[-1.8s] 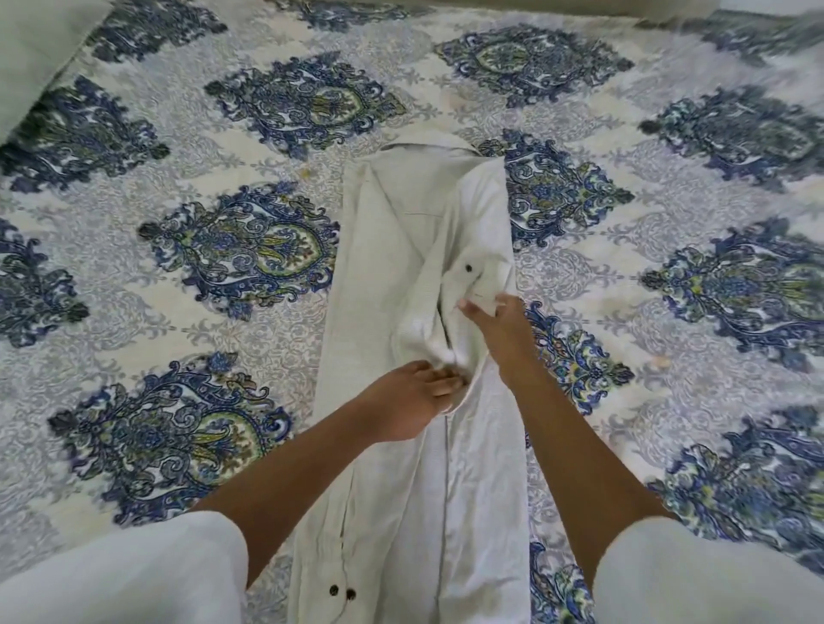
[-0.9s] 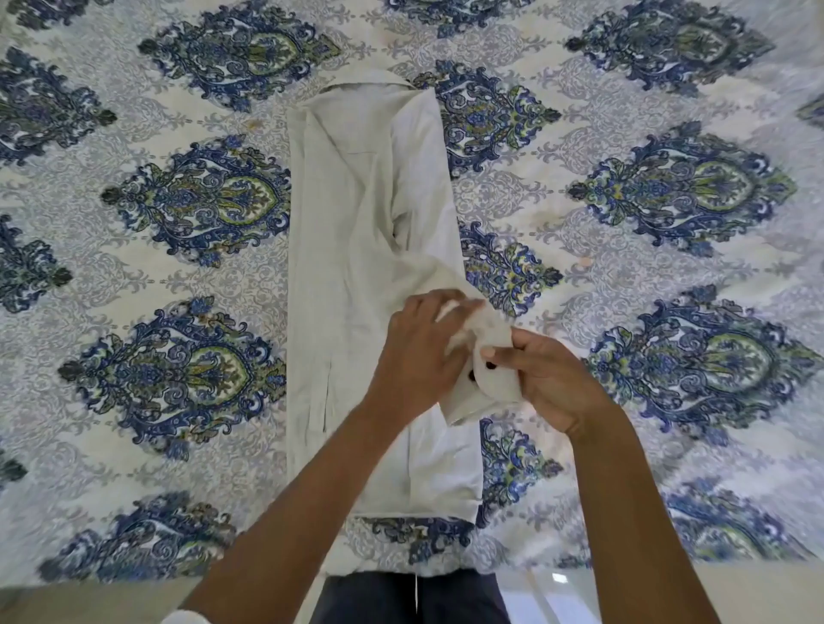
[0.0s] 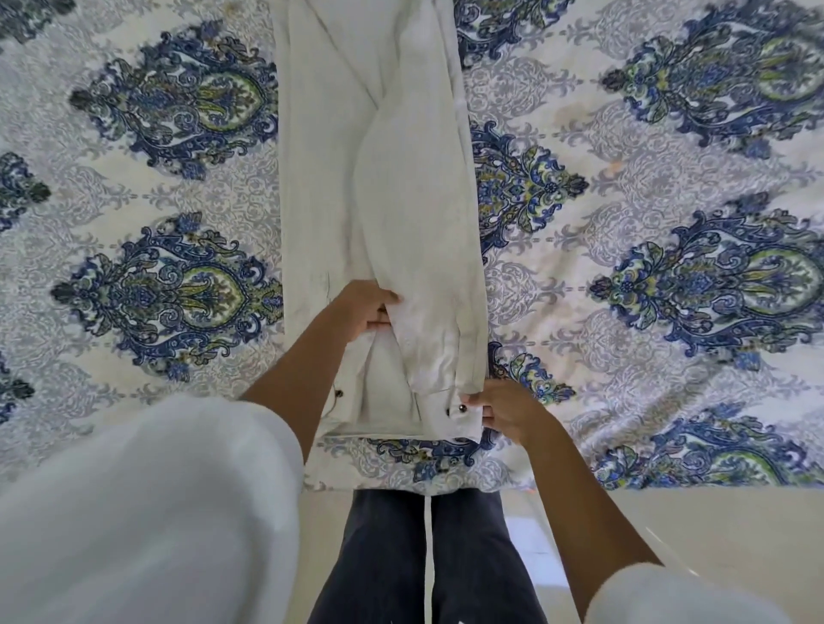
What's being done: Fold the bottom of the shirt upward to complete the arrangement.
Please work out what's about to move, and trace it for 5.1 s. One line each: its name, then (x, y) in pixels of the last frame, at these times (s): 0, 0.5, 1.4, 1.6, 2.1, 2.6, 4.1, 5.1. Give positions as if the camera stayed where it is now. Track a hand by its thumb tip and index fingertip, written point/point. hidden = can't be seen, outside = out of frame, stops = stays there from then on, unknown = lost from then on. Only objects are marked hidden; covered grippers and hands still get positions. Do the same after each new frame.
left hand: (402, 306)/(403, 300) (404, 294)/(400, 302) (356, 136)/(363, 132) (384, 124)/(382, 137) (380, 120)/(375, 129) (414, 173)/(401, 146) (411, 279)/(411, 243) (386, 392)/(388, 351)
right hand: (459, 408)/(459, 395) (455, 370)/(470, 380) (434, 45)/(437, 54) outside/(427, 20) outside (388, 97)/(389, 74) (428, 281)/(450, 255) (430, 377)/(437, 353)

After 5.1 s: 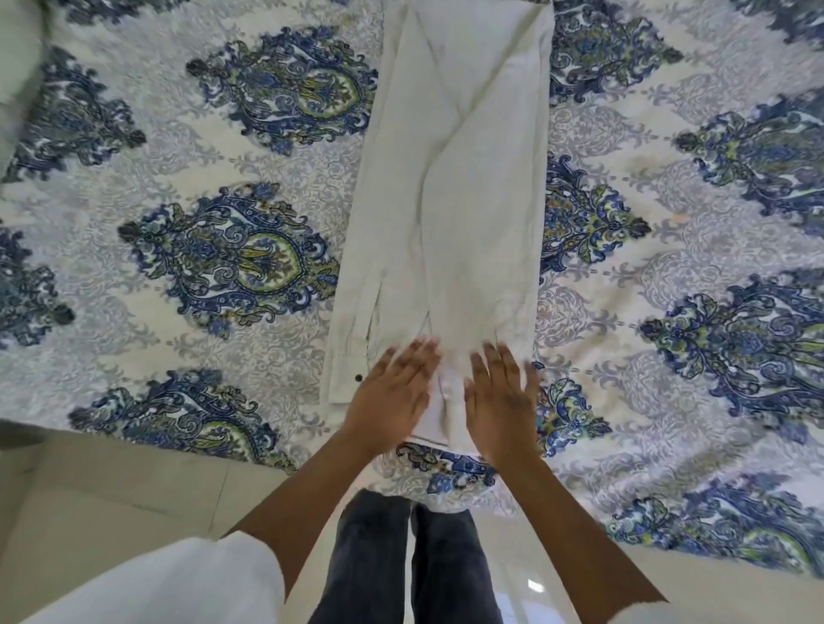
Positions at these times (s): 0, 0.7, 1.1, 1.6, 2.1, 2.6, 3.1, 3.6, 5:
off-white button-up shirt: (444, 212) (444, 212) (444, 212) (444, 212) (444, 212) (450, 205) (459, 164) (459, 157) (457, 135)
left hand: (424, 387)/(432, 348) (364, 347)/(377, 314) (363, 345)/(378, 311) (308, 352)/(349, 322) (349, 346)/(388, 327) (356, 357)/(391, 327) (397, 209)/(393, 221) (378, 176)/(389, 171) (410, 236)/(399, 197)
right hand: (471, 381)/(478, 361) (360, 255)/(372, 223) (366, 144)/(378, 116) (529, 379)/(496, 337) (528, 359)/(486, 335) (535, 372)/(487, 341) (519, 236)/(509, 232) (528, 191)/(521, 189) (482, 225)/(496, 193)

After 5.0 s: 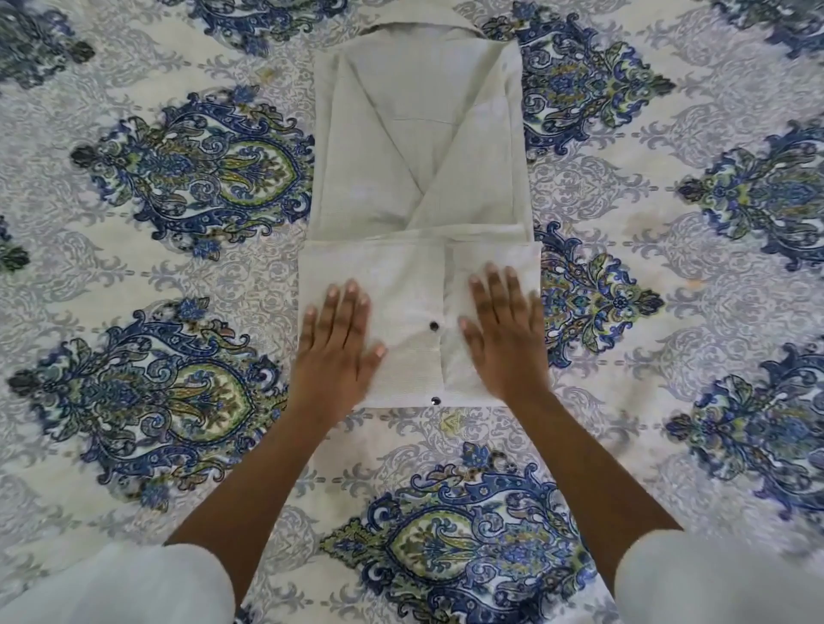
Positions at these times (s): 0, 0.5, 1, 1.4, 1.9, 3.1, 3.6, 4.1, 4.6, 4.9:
off-white button-up shirt: (422, 219) (422, 219) (422, 219) (421, 222) (429, 97) (422, 107) (418, 224) stops
left hand: (380, 345)/(359, 295) (399, 297)/(381, 246) (303, 293)/(321, 245) (316, 274)/(360, 247) (328, 132)/(337, 140) (333, 157)/(325, 160) (309, 253)/(292, 255) (388, 173)/(363, 127) (409, 239)/(398, 192) (361, 293)/(344, 242)
right hand: (465, 319)/(477, 277) (473, 274)/(486, 231) (547, 293)/(529, 247) (542, 279)/(489, 253) (517, 137)/(511, 135) (503, 143)/(505, 144) (518, 247)/(526, 253) (485, 148)/(502, 111) (451, 230)/(465, 193) (480, 278)/(509, 243)

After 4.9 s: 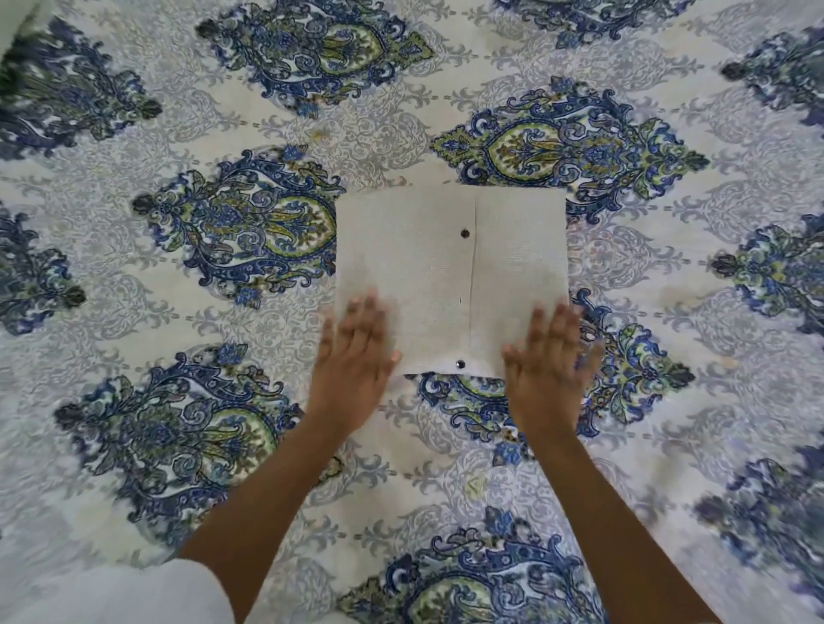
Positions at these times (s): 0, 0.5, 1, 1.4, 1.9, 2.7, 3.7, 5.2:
off-white button-up shirt: (452, 280) (452, 280) (457, 279) (602, 247) (460, 374) (450, 396) (431, 387) (438, 386)
left hand: (392, 350)/(379, 301) (341, 317)/(325, 289) (359, 267)/(363, 262) (462, 285)/(462, 286) (332, 393)/(386, 370) (338, 417)/(333, 419) (296, 408)/(289, 404) (382, 452)/(363, 441)
right hand: (510, 342)/(539, 308) (556, 311)/(564, 300) (526, 273)/(527, 263) (704, 201)/(728, 155) (408, 496)/(406, 475) (486, 283)/(498, 270) (455, 267)/(459, 269) (506, 334)/(507, 316)

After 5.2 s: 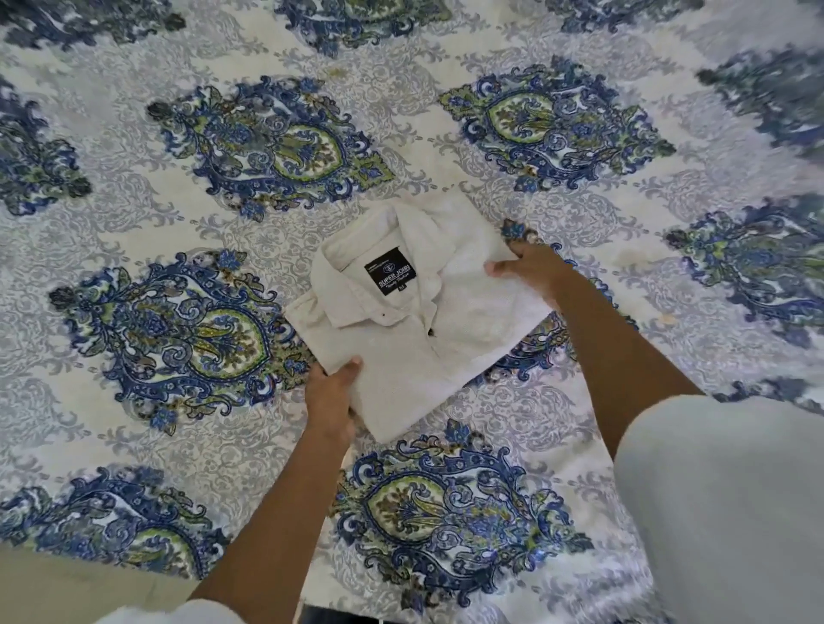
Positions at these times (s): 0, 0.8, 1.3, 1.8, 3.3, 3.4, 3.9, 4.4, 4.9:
off-white button-up shirt: (418, 315) outside hidden hidden outside outside outside outside outside
left hand: (363, 359)/(347, 349) outside unknown
right hand: (485, 267)/(488, 256) outside unknown

